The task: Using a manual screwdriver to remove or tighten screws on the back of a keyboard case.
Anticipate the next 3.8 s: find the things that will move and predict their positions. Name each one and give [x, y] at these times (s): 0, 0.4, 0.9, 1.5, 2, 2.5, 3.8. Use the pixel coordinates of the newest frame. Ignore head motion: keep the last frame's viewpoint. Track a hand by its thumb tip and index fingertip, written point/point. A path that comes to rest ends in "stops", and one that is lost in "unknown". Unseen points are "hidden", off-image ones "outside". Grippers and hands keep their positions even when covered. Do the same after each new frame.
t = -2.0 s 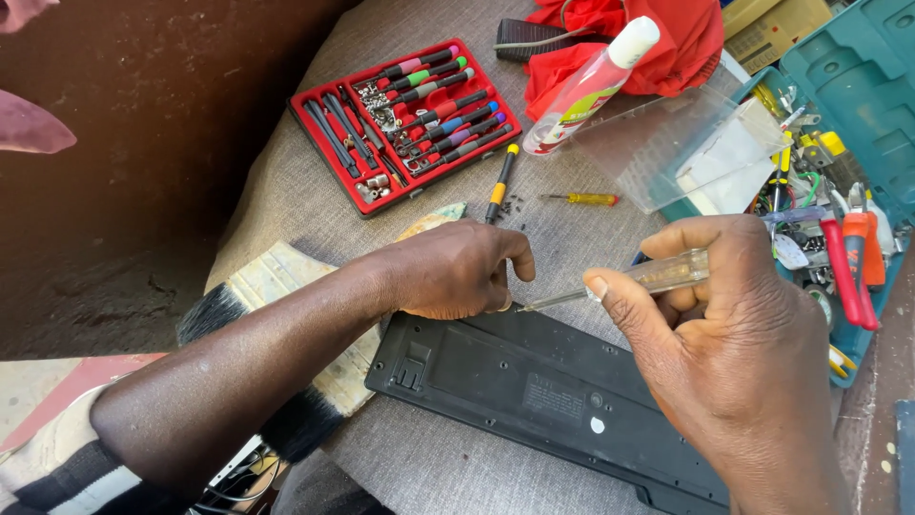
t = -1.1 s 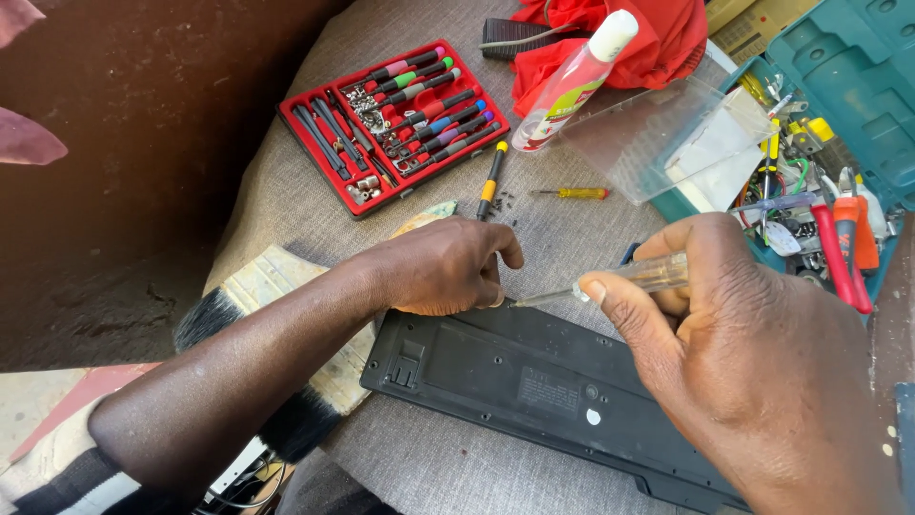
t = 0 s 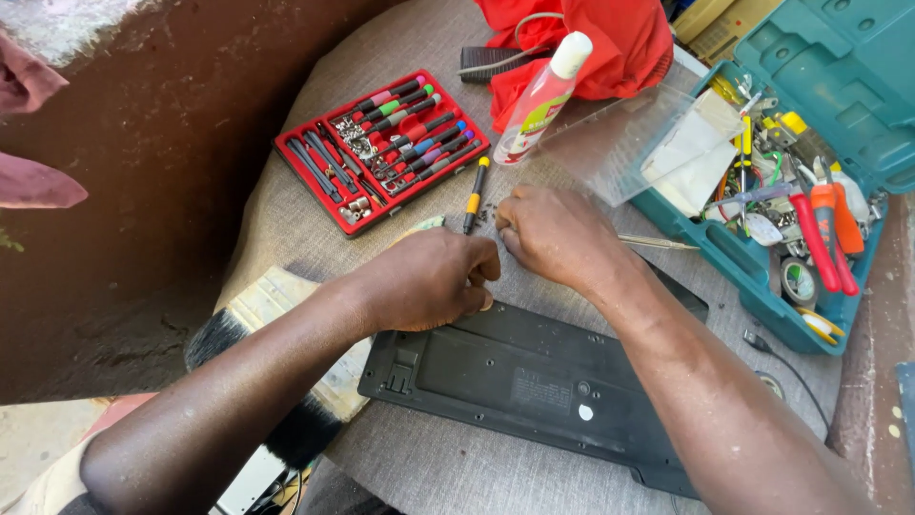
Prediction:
clear-handled tester screwdriver: [618, 237] [696, 311] outside [724, 499] [731, 491] [727, 503] [662, 503]
left hand: [482, 301]/[485, 281] [525, 391]/[491, 410] [561, 456]/[561, 475] [557, 440]/[560, 474] stops
right hand: [505, 232]/[510, 233] [663, 314]/[655, 311] [634, 483]/[631, 474] [598, 460]/[601, 449] [595, 464]/[600, 461] [590, 462]/[602, 464] [624, 473]/[617, 458]

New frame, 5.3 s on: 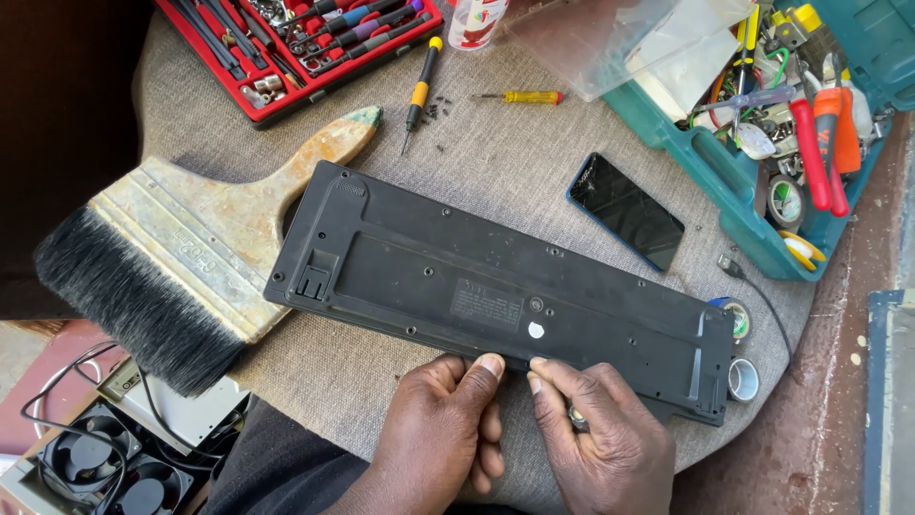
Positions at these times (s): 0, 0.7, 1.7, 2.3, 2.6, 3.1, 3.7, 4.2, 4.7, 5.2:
clear-handled tester screwdriver: [579, 418] [586, 409] [563, 420] [567, 423] [572, 417] [572, 416] [780, 434] [734, 436] [713, 421] [699, 418]
left hand: [496, 354]/[494, 408] [499, 354]/[495, 413] [497, 353]/[494, 413] [498, 353]/[497, 406] [498, 353]/[494, 412] [499, 354]/[494, 411] [497, 353]/[496, 406] [497, 357]/[500, 402] [497, 357]/[505, 391] [496, 357]/[506, 393]
right hand: [536, 373]/[536, 359] [541, 372]/[540, 364] [532, 366]/[534, 370] [538, 367]/[536, 357] [538, 369]/[539, 358] [536, 369]/[538, 360] outside/[776, 402] [843, 473]/[818, 418] [810, 451]/[800, 401] [706, 428]/[802, 366]

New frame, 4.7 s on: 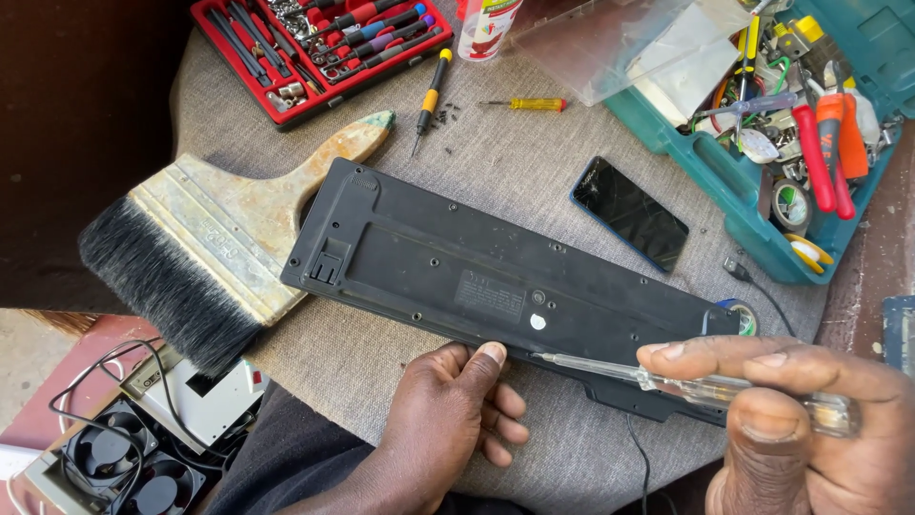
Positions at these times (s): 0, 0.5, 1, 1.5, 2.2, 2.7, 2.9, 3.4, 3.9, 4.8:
clear-handled tester screwdriver: [693, 386] [680, 383] [671, 372] [674, 372] [675, 369] [672, 367] [672, 384] [667, 373] [673, 375] [680, 372]
right hand: [779, 404]/[778, 368] [685, 391]/[775, 330] [629, 369]/[733, 329] [647, 355]/[747, 322] [660, 376]/[774, 277] [673, 369]/[777, 268] [640, 332]/[758, 292] [632, 330]/[733, 291] [631, 334]/[752, 280] [666, 363]/[774, 267]

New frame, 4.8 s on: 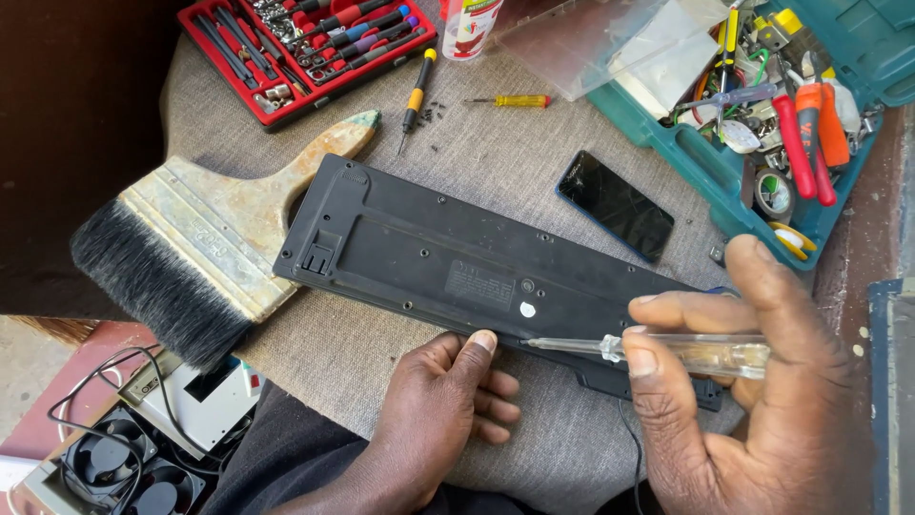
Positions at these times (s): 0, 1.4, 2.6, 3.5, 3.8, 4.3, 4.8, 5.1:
clear-handled tester screwdriver: [652, 351] [647, 350] [615, 342] [616, 349] [613, 341] [629, 345] [603, 339] [623, 344]
left hand: [488, 333]/[499, 369] [478, 375]/[540, 235] [491, 366]/[541, 252] stops
right hand: [638, 342]/[737, 245] [623, 343]/[700, 248] [599, 344]/[658, 274] [614, 357]/[670, 265] [593, 327]/[665, 271] [604, 324]/[691, 281] [579, 319]/[643, 267] [588, 317]/[685, 289]

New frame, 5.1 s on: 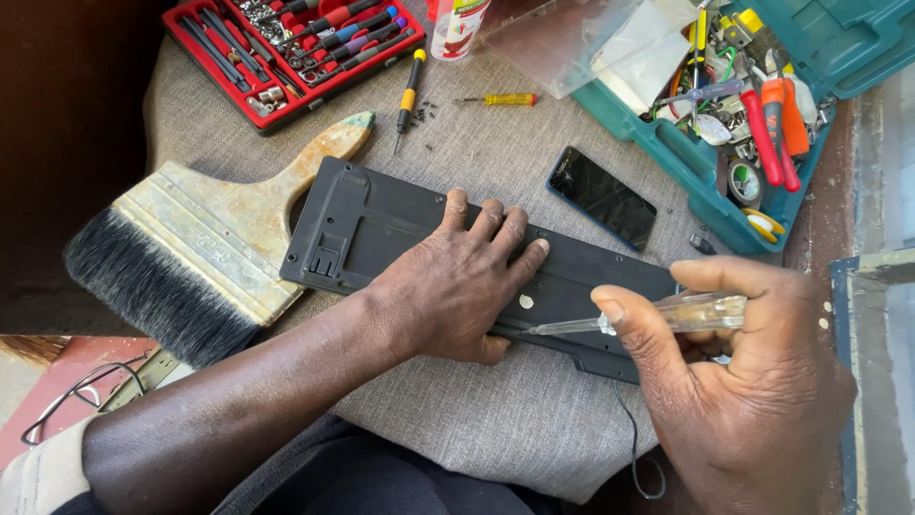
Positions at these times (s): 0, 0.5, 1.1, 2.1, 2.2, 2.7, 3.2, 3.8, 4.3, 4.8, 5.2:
clear-handled tester screwdriver: [639, 319] [641, 311] [640, 317] [634, 341] [631, 336] [669, 323] [589, 140] [555, 132] [657, 139] [741, 280] [757, 382]
left hand: [504, 350]/[539, 240] [502, 352]/[553, 239] [509, 354]/[556, 250] [506, 354]/[551, 251] [507, 353]/[552, 251] [511, 351]/[556, 249] [511, 349]/[550, 237] [519, 359]/[542, 269] unknown
right hand: [606, 296]/[694, 266] [619, 307]/[678, 257] [627, 336]/[675, 282] [631, 358]/[680, 315] [621, 355]/[682, 318] [706, 311]/[763, 286] [551, 149]/[546, 146] [443, 142]/[443, 145] [619, 141]/[613, 137] [702, 273]/[693, 275] [714, 366]/[705, 369]

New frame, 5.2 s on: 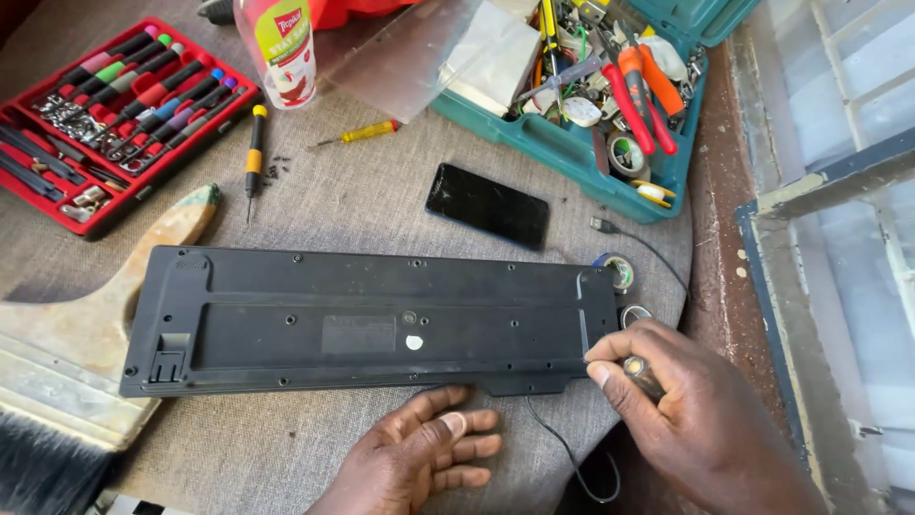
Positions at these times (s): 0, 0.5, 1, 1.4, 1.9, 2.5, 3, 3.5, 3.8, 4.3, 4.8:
clear-handled tester screwdriver: [642, 375] [586, 403] [567, 399] [567, 397] [561, 416] [570, 421] [591, 417] [726, 423] [680, 420] [675, 422] [669, 420]
left hand: [459, 410]/[468, 395] [489, 384]/[499, 410] [492, 382]/[502, 409] [493, 382]/[503, 415] [492, 381]/[499, 416] [491, 381]/[499, 413] [494, 380]/[502, 414] [505, 377]/[517, 410] stops
right hand: [597, 368]/[595, 370] [553, 397]/[552, 398] [537, 396]/[543, 397] [537, 390]/[541, 390] [535, 393]/[537, 382] [536, 398]/[535, 382] [554, 399]/[553, 377] [794, 435]/[779, 391] [709, 415]/[762, 392] [716, 414]/[758, 392] [701, 419]/[740, 392]

